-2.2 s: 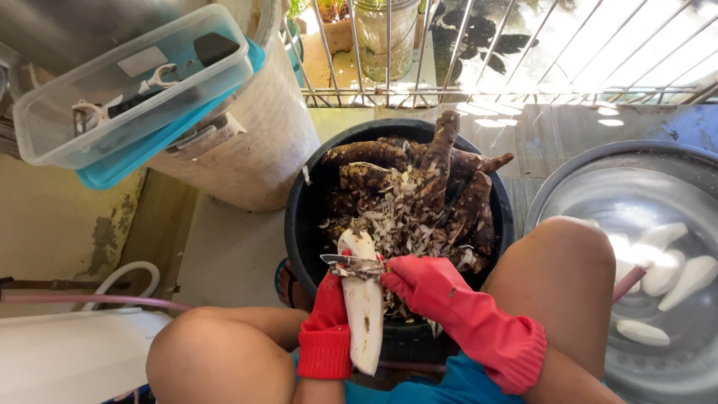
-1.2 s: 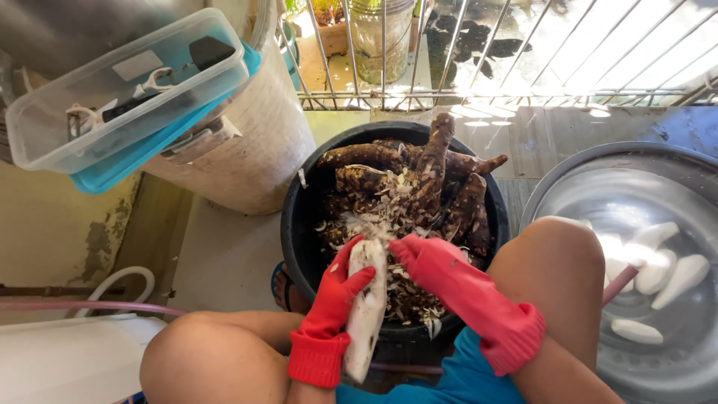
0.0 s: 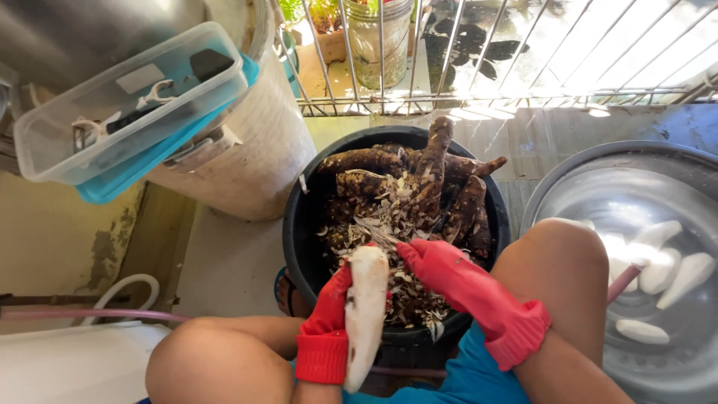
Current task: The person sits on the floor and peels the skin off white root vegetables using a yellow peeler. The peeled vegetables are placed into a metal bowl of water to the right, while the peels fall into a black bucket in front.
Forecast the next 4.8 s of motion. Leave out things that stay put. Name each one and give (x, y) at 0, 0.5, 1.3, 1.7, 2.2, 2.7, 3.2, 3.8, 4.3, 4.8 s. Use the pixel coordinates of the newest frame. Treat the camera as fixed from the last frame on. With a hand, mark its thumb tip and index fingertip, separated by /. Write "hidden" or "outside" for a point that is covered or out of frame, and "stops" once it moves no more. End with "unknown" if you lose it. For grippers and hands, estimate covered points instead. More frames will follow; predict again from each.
peeled white cassava root: (367, 316) (366, 313) (358, 307) (365, 302) (366, 299) (351, 274) (345, 277) (332, 276) (348, 285) (354, 285)
yellow-handled metal peeler: (392, 241) (386, 239) (386, 235) (372, 255) (383, 234) (378, 285) (378, 268) (377, 308) (371, 270) (375, 272)
left hand: (350, 261)/(372, 252) (349, 257)/(386, 274) (344, 256)/(379, 269) (350, 254)/(368, 260) (348, 256)/(366, 258) (318, 246)/(320, 241) (313, 244)/(334, 245) (309, 241)/(326, 249) (332, 246)/(343, 252) (334, 247)/(336, 248)
right hand: (401, 241)/(409, 272) (394, 242)/(407, 269) (403, 238)/(388, 248) (389, 262)/(398, 284) (391, 246)/(407, 263) (385, 297)/(413, 300) (382, 275)/(395, 285) (390, 317)/(409, 317) (378, 279)/(394, 287) (381, 289)/(396, 287)

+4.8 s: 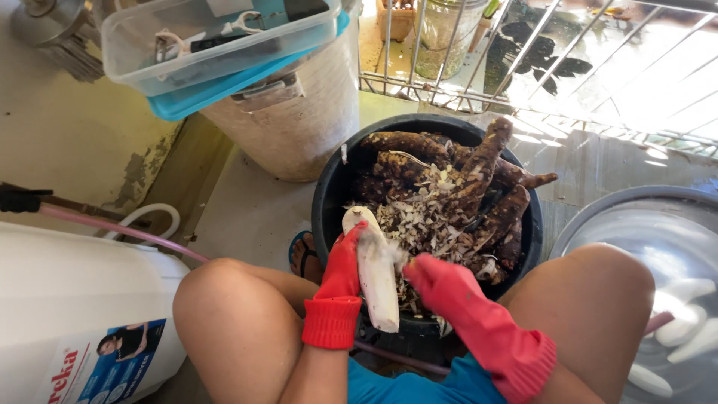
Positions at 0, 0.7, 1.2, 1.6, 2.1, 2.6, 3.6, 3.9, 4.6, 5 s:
peeled white cassava root: (376, 269) (384, 271) (382, 265) (370, 256) (374, 260) (377, 262) (375, 262) (377, 261) (382, 269) (391, 279)
yellow-handled metal peeler: (401, 260) (417, 249) (406, 253) (400, 267) (402, 258) (420, 225) (409, 253) (407, 252) (410, 243) (414, 234)
left hand: (364, 227)/(363, 229) (357, 225)/(389, 227) (355, 228)/(396, 232) (347, 224)/(372, 219) (356, 229)/(365, 223) (361, 226)/(379, 234) (366, 228)/(364, 218) (368, 230)/(362, 218) (371, 237)/(390, 236) (401, 250)/(398, 235)
right hand: (405, 279)/(419, 280) (425, 247)/(409, 273) (421, 256)/(408, 293) (413, 269)/(407, 303) (412, 266)/(412, 291) (419, 243)/(437, 257) (417, 263)/(434, 285) (414, 262)/(429, 285) (417, 261)/(426, 250) (414, 252)/(428, 257)

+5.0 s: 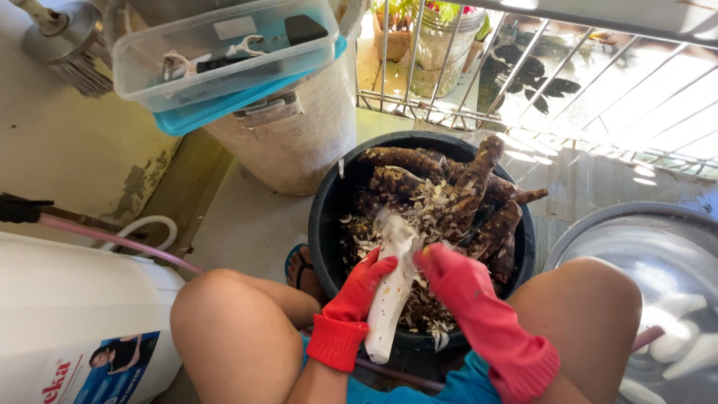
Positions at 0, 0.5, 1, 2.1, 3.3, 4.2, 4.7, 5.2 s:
peeled white cassava root: (392, 290) (391, 284) (394, 274) (391, 286) (390, 270) (396, 269) (387, 260) (369, 261)
yellow-handled metal peeler: (414, 245) (412, 249) (431, 224) (420, 231) (429, 234) (425, 244) (426, 243) (418, 247)
left hand: (402, 260)/(398, 246) (414, 281)/(402, 251) (422, 287)/(398, 244) (407, 286)/(392, 254) (408, 293)/(388, 252) (390, 288)/(387, 247) (398, 287)/(380, 242) (345, 234)/(363, 235)
right hand: (414, 262)/(428, 267) (414, 265)/(428, 267) (438, 233)/(447, 246) (426, 245)/(440, 256) (438, 242)/(442, 264) (433, 254)/(435, 266) (433, 247)/(434, 267) (429, 259)/(419, 273)

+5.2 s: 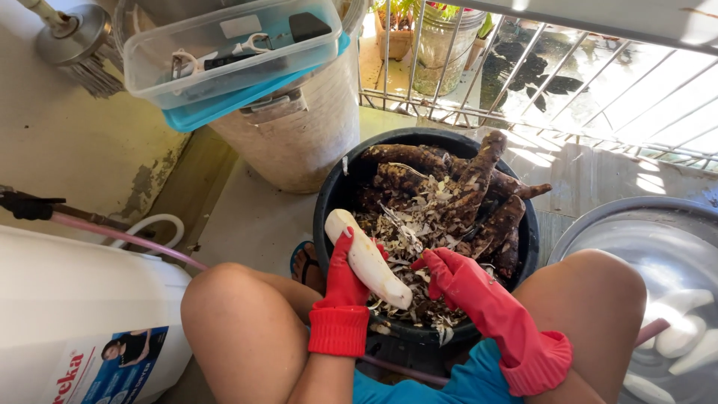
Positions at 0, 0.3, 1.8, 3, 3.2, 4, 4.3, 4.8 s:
peeled white cassava root: (369, 259) (354, 252) outside hidden hidden hidden hidden hidden
yellow-handled metal peeler: (417, 245) (397, 273) (409, 258) (409, 258) (409, 258) (424, 247) (457, 221) (446, 220)
left hand: (344, 231)/(363, 233) (328, 226)/(344, 230) (402, 256)/(383, 245) (401, 264)/(391, 266) (389, 275)/(375, 255) (365, 227)/(352, 227) (362, 215)/(348, 205) (407, 223)/(388, 215)
right hand: (428, 256)/(418, 270) (407, 284)/(408, 281) outside unknown

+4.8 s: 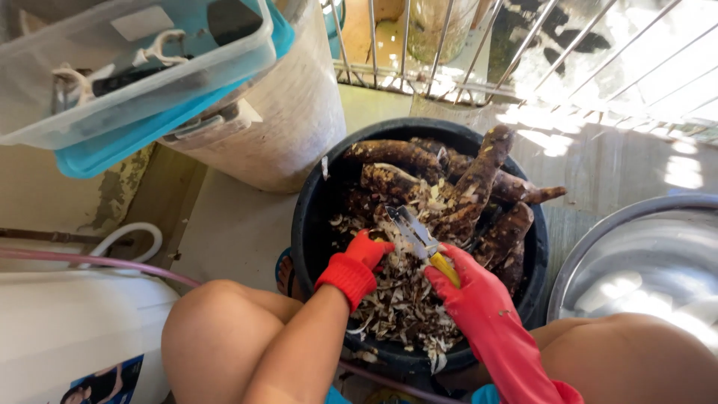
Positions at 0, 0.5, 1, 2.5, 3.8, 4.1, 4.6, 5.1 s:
yellow-handled metal peeler: (433, 256) (431, 248) (431, 265) (408, 282) (421, 271) (427, 266) (406, 291) (442, 259)
short brown cassava piece: (379, 238) (402, 256) (388, 265) (378, 272) (385, 272) (379, 267) (386, 262) (391, 269)
left hand: (393, 245)/(373, 231) (426, 286)/(411, 249) (429, 283)/(405, 259) (411, 299)/(396, 270) (398, 295)/(386, 263) (394, 291)/(377, 257) (404, 290)/(376, 254) (409, 299)/(396, 261)
right hand: (429, 270)/(440, 247) (430, 269)/(430, 257) (433, 289)/(437, 269) (412, 303)/(423, 299) (420, 293)/(435, 296) (424, 288)/(438, 293) (414, 308)/(427, 312) (441, 278)/(454, 282)

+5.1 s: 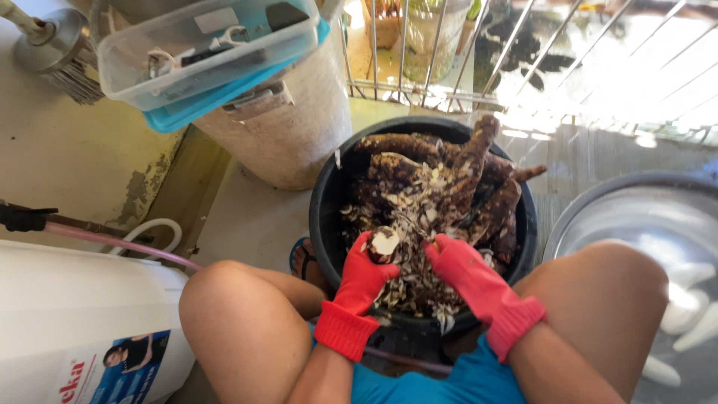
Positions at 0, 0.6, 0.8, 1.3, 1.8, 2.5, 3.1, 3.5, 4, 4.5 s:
yellow-handled metal peeler: (427, 238) (402, 264) (402, 266) (425, 247) (410, 251) (404, 262) (401, 261) (413, 267) (414, 246) (418, 264)
short brown cassava piece: (383, 245) (383, 250) (382, 249) (378, 246) (376, 244) (370, 241) stops
left hand: (399, 269)/(387, 239) (376, 262)/(374, 243) (375, 258)/(372, 242) (381, 263)/(376, 236) (384, 262)/(376, 235) (365, 249)/(362, 236) (368, 252)/(364, 237) (364, 251)/(361, 228) (366, 253)/(363, 235) (364, 247)/(363, 226)
right hand: (426, 248)/(437, 254) (408, 274)/(420, 275) (407, 272)/(420, 275) (430, 264)/(439, 265) (411, 261)/(424, 261) (408, 274)/(423, 275) (401, 272)/(416, 277) (414, 278)/(430, 282) (405, 260)/(419, 270) (415, 271)/(433, 279)

